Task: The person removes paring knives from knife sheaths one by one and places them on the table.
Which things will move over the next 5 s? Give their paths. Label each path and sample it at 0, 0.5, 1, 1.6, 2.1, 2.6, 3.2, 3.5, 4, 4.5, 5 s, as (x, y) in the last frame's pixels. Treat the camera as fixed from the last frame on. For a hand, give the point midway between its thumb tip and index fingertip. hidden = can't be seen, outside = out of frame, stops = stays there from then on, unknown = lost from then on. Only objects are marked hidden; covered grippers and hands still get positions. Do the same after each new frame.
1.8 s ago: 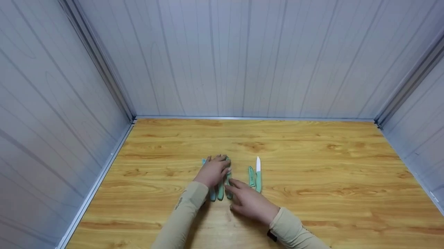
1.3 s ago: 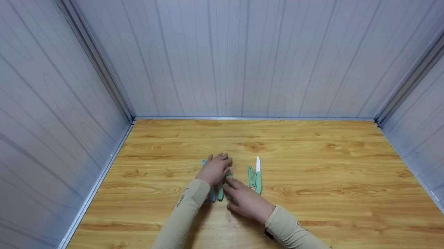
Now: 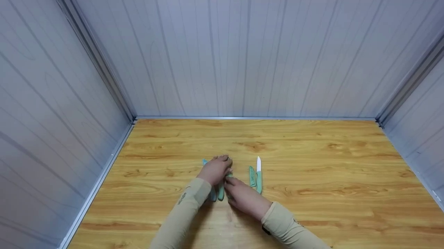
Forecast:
green paring knife with white blade: (230, 176) (230, 176) (233, 173) (236, 175) (238, 176) (240, 176) (243, 177) (244, 178) (247, 182) (250, 185) (253, 187)
green knife sheath: (229, 166) (229, 166) (231, 165) hidden hidden hidden (236, 172) (237, 175) (239, 180) (242, 184) (244, 186)
left hand: (230, 165) (231, 164) (229, 165) (233, 168) (233, 167) (232, 167) (235, 172) (237, 175) (240, 181) (244, 185) (247, 186)
right hand: (223, 187) (223, 185) (230, 183) (234, 183) (237, 183) (242, 184) (249, 188) (253, 189) (255, 195) (259, 201) (259, 200)

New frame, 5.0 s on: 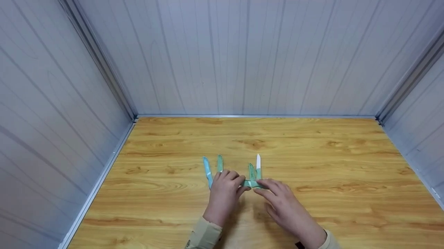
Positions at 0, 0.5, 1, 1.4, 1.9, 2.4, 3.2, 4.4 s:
green paring knife with white blade: (252, 184) (254, 185) (257, 186) (260, 186) (262, 186) stops
green knife sheath: (243, 183) (246, 184) (249, 185) (251, 186) stops
left hand: (246, 183) (249, 185) (254, 186) stops
right hand: (257, 197) (259, 193) (263, 187) (265, 185) stops

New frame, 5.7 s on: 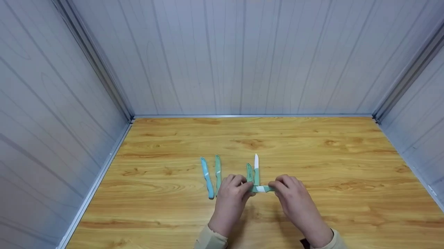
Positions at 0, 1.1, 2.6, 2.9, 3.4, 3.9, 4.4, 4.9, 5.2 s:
green paring knife with white blade: (264, 189) (265, 189) (268, 188) (268, 188) (273, 186) stops
left hand: (253, 188) (251, 190) (250, 190) (250, 190) (246, 188) stops
right hand: (269, 188) (269, 189) (272, 187) (272, 187) (277, 186) stops

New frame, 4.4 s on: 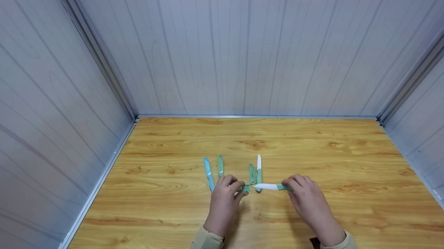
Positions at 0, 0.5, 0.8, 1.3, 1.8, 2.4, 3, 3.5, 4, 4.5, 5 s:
right hand: (282, 188) (282, 189) (281, 189) (278, 190) (274, 192) (271, 191) (271, 191) stops

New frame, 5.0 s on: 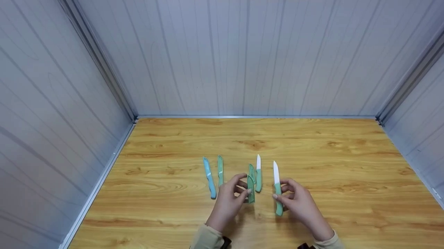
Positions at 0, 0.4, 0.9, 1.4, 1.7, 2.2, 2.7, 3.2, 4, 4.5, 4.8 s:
green paring knife with white blade: (277, 187) (277, 187) (280, 186) (283, 183) (284, 183) (285, 180) (283, 178) (281, 175) (277, 173) stops
green knife sheath: (251, 190) (252, 191) (256, 192) (260, 189) (262, 186) (268, 182) (267, 178) (269, 175) stops
left hand: (248, 181) (250, 182) (254, 184) (257, 182) (260, 180) (265, 176) (264, 173) (266, 171) stops
right hand: (272, 188) (273, 188) (277, 187) (281, 185) (282, 184) (283, 181) (281, 179) (278, 176) (275, 173) stops

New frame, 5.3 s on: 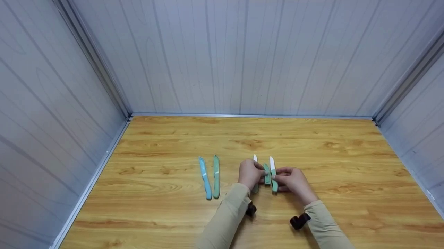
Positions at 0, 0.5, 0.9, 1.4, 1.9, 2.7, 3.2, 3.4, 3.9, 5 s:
left hand: (264, 170) (265, 172) (264, 172) (263, 172) (262, 170) (248, 179) (242, 186) (238, 187) (227, 187) (207, 171)
right hand: (271, 173) (271, 174) (271, 174) (272, 175) (275, 176) (282, 183) (281, 184) (277, 184) (262, 188) (231, 196)

